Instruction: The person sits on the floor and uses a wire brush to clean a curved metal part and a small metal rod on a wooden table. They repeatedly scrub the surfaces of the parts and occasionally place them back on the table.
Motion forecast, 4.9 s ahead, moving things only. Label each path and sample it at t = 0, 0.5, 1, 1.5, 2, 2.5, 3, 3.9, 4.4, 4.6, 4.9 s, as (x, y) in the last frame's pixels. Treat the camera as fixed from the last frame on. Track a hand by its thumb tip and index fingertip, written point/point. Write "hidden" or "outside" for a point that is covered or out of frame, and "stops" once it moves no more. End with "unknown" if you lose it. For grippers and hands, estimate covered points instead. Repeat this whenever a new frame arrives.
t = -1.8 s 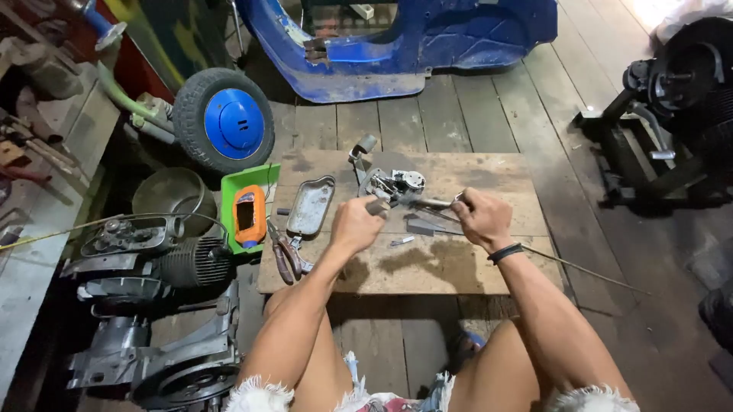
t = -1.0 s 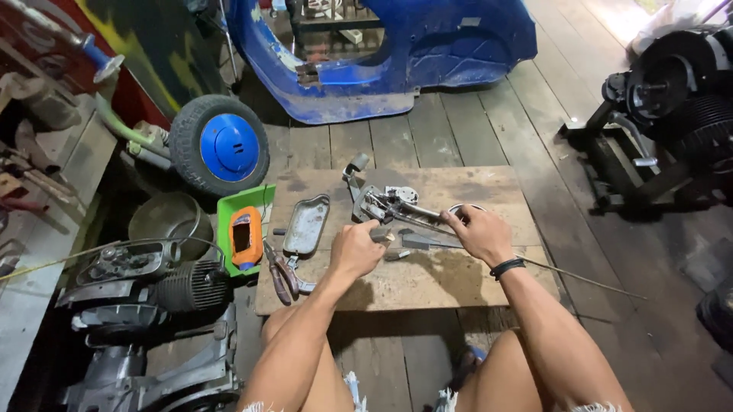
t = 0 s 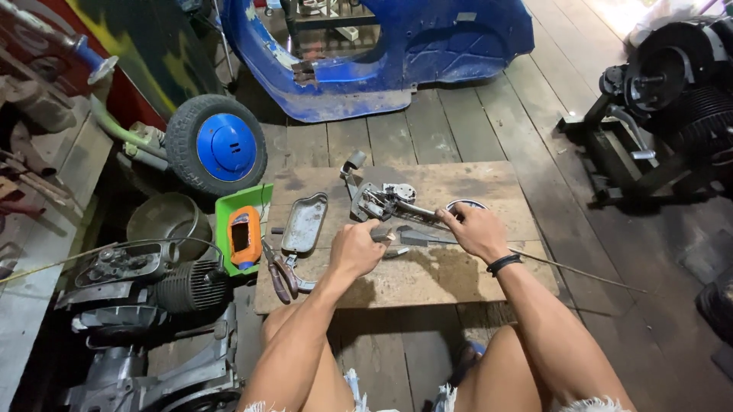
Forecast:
dark grey flat metal bar tool: (379, 231) (379, 232) (366, 224) stops
left hand: (382, 248)/(386, 240) (384, 251)/(385, 245) (371, 238)/(370, 235) (374, 233)/(370, 234) (374, 236)/(372, 236) (379, 223)/(368, 233) (379, 227)/(369, 234) stops

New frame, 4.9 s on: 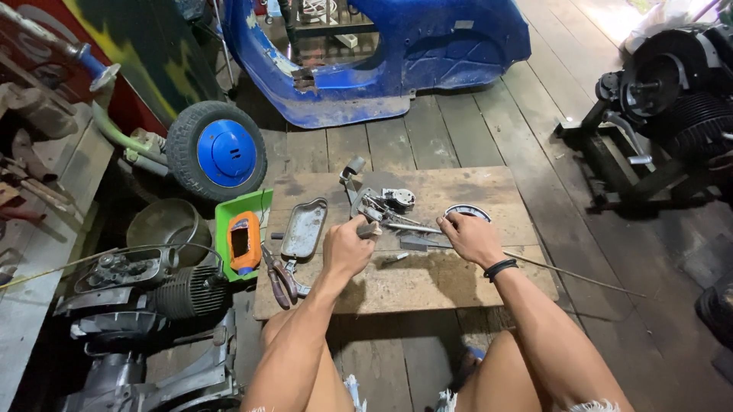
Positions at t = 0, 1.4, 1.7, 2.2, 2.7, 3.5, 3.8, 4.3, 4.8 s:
dark grey flat metal bar tool: (366, 230) (371, 236) (364, 243) (374, 259) (373, 258) (377, 257) stops
shiny metal rod with a dark head: (413, 227) (414, 240) (415, 243) stops
left hand: (378, 235)/(370, 240) (381, 240)/(373, 246) (369, 252)/(362, 254) (375, 271)/(373, 267) (372, 274)/(370, 271) (375, 273)/(374, 267) (377, 273)/(374, 267) (380, 272)/(377, 269) (386, 266)/(375, 268)
right hand: (440, 220)/(446, 230) (437, 230)/(443, 238) (439, 231)/(443, 236) (441, 230)/(447, 236) stops

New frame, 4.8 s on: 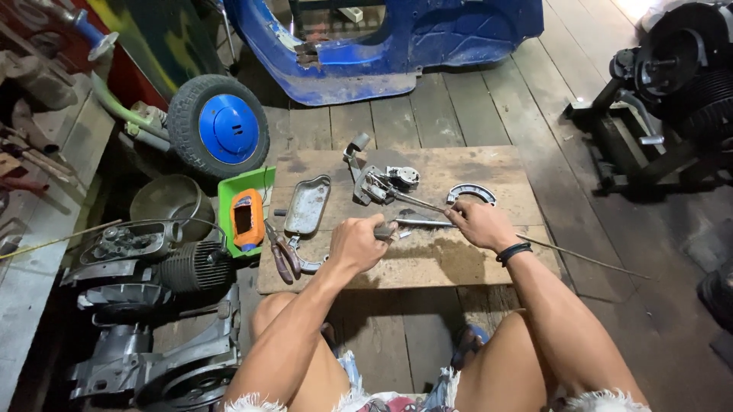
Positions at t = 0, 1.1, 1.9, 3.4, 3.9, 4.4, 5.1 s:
dark grey flat metal bar tool: (384, 230) (345, 209) (341, 208) (373, 212) (377, 207) (378, 205) (383, 204)
shiny metal rod with a dark head: (426, 222) (422, 207) (419, 215) (427, 202) (422, 196) (421, 191) (426, 190)
left hand: (391, 242)/(380, 244) (361, 213)/(349, 222) (357, 204)/(343, 221) (381, 223)/(374, 228) (378, 224)/(375, 224) (380, 222)/(379, 221) (395, 218)/(393, 221)
right hand: (450, 212)/(453, 217) (451, 199)/(451, 200) (444, 205)/(445, 206) (451, 195)/(450, 195) (446, 187)/(443, 190) (441, 181)/(441, 191) (448, 182)/(447, 191)

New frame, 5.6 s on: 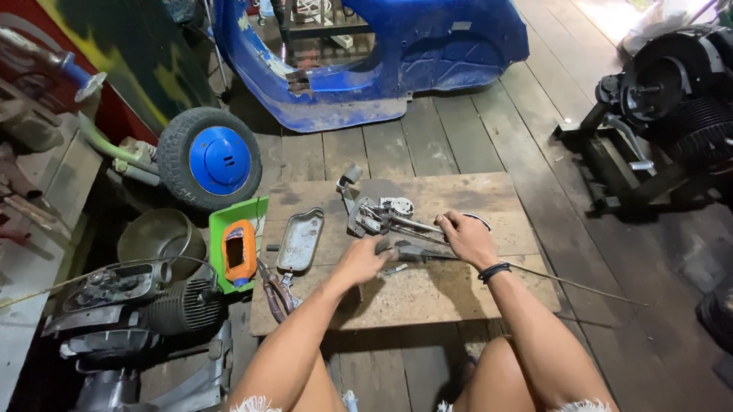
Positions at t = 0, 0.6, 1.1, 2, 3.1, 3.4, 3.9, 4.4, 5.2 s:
dark grey flat metal bar tool: (381, 245) (373, 247) (375, 251) (328, 203) (322, 203) (323, 208) (329, 218) (334, 226) (332, 227)
left hand: (399, 261)/(394, 259) (385, 261)/(378, 270) (376, 277)/(369, 283) (349, 212)/(343, 237) (337, 210)/(337, 232) (337, 212)/(334, 231) (344, 216)/(341, 228) (355, 221)/(349, 238) (349, 218)/(345, 231)

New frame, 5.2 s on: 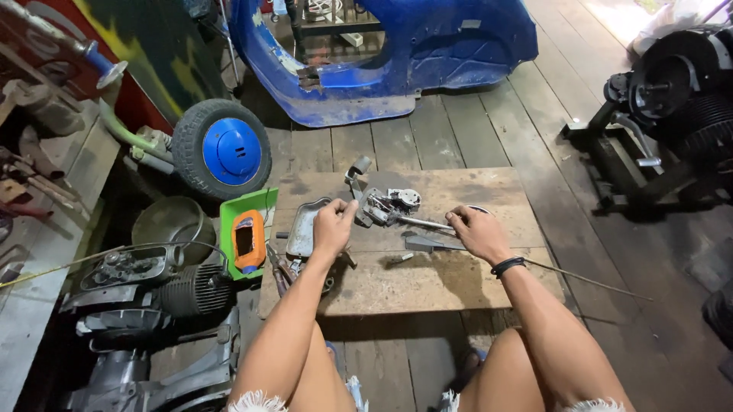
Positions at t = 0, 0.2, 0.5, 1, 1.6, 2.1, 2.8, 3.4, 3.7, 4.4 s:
dark grey flat metal bar tool: (341, 213) (347, 214) (354, 217) (357, 217) (359, 218) (363, 219) (363, 220) (363, 220) (353, 214) (353, 214)
left hand: (358, 204)/(353, 217) (369, 208)/(361, 218) (377, 211)/(371, 221) (373, 213)/(373, 221) (376, 219)/(374, 222) (379, 222)/(374, 231) (384, 224)/(376, 234) (383, 226)/(375, 234) (374, 218)/(367, 226) (370, 217)/(365, 225)

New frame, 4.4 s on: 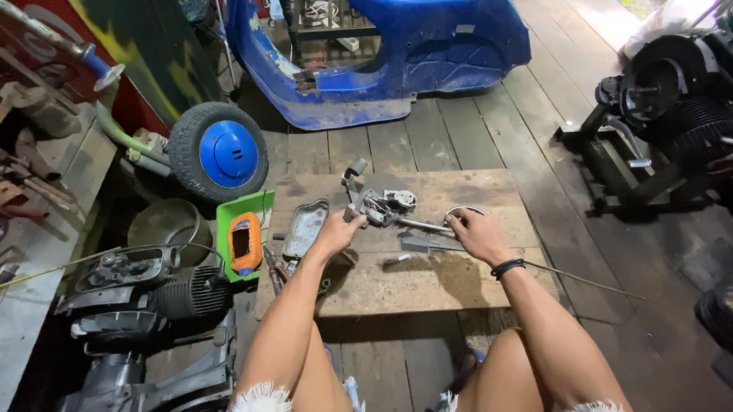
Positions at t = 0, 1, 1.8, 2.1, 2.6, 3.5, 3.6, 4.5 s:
dark grey flat metal bar tool: (349, 215) (354, 218) (355, 219) (356, 219) (356, 220) (349, 214) (346, 211) (352, 260)
shiny metal rod with a dark head: (427, 225) (428, 226) (427, 226) (427, 226) (428, 227) (428, 228) (427, 228) (459, 231)
left hand: (366, 218)/(362, 227) (369, 227)/(368, 229) (364, 234)/(370, 231) (363, 233)/(370, 230) (367, 234)/(373, 232) (367, 218)/(358, 215) (364, 216)/(354, 214) (367, 269)/(351, 270)
right hand: (448, 219)/(446, 220) (448, 219)/(446, 220) (447, 220)/(446, 222) (447, 221)/(447, 223) (447, 220)/(446, 222) (447, 221)/(447, 224) (447, 220)/(447, 223) (472, 223)/(464, 235)

